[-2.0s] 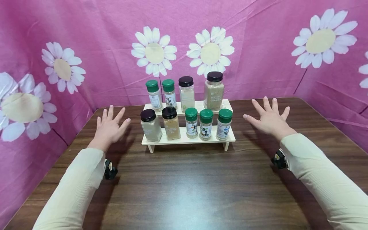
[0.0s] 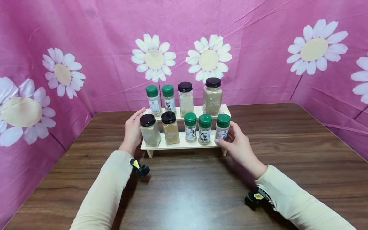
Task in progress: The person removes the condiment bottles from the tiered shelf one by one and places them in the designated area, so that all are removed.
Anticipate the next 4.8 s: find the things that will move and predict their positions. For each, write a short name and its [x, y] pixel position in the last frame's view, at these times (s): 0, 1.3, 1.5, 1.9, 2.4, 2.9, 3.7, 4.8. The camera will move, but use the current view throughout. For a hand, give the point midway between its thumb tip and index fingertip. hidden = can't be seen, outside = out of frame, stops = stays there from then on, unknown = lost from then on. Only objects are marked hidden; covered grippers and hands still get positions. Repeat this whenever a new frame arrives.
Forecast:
green-capped spice bottle with blue-and-white label: [222, 128] [236, 114] [239, 111] [243, 108] [249, 107] [249, 111] [247, 115] [247, 116]
right hand: [225, 132] [238, 116] [241, 113] [246, 109] [252, 108] [252, 113] [250, 117] [244, 114]

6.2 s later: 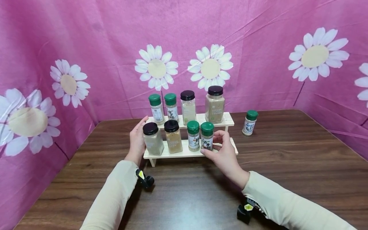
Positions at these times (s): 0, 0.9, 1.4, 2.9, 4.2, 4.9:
green-capped spice bottle with green-and-white label: [207, 137] [208, 136] [209, 135] [248, 119] [265, 123] [263, 124]
right hand: [212, 144] [212, 141] [214, 140] [254, 123] [270, 125] [269, 128]

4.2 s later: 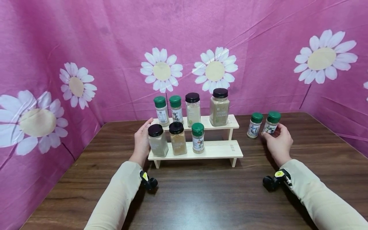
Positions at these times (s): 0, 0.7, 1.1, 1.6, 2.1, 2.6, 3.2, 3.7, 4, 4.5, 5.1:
right hand: [275, 128] [275, 130] [275, 130] [281, 120] [272, 110] [251, 114] [223, 133] [211, 140] [207, 141] [202, 141] [200, 141]

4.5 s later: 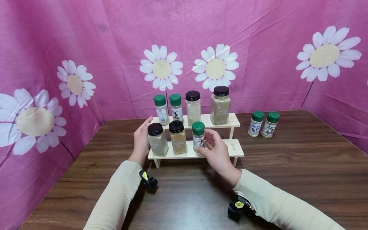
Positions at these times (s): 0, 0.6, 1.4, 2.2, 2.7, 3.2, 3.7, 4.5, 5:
green-capped spice bottle with red-marked white label: [198, 137] [198, 137] [198, 134] [212, 119] [232, 112] [257, 114] [288, 109] [301, 115] [294, 118]
right hand: [203, 141] [201, 141] [200, 137] [214, 121] [235, 113] [261, 114] [292, 108] [305, 114] [298, 118]

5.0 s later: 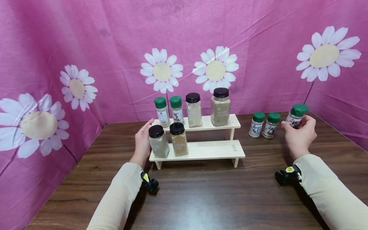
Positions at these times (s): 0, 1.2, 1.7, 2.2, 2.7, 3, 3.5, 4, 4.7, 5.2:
green-capped spice bottle with red-marked white label: [294, 118] [285, 125] stops
right hand: [299, 119] [292, 126] [293, 122] [301, 107] [291, 96] [275, 95] [240, 105] [203, 126] [185, 138] [182, 139]

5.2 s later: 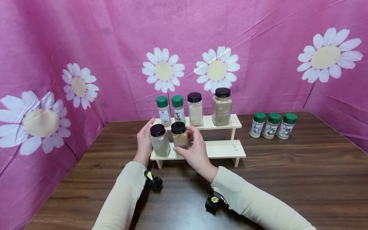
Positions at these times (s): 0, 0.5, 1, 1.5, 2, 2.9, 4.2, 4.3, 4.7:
black-capped square jar of golden-brown spice: [180, 139] [180, 138] [180, 138] [183, 134] [191, 126] [227, 114] [261, 127] [263, 128] [269, 133]
right hand: [183, 138] [183, 140] [183, 140] [186, 135] [193, 127] [229, 115] [263, 127] [264, 129] [271, 136]

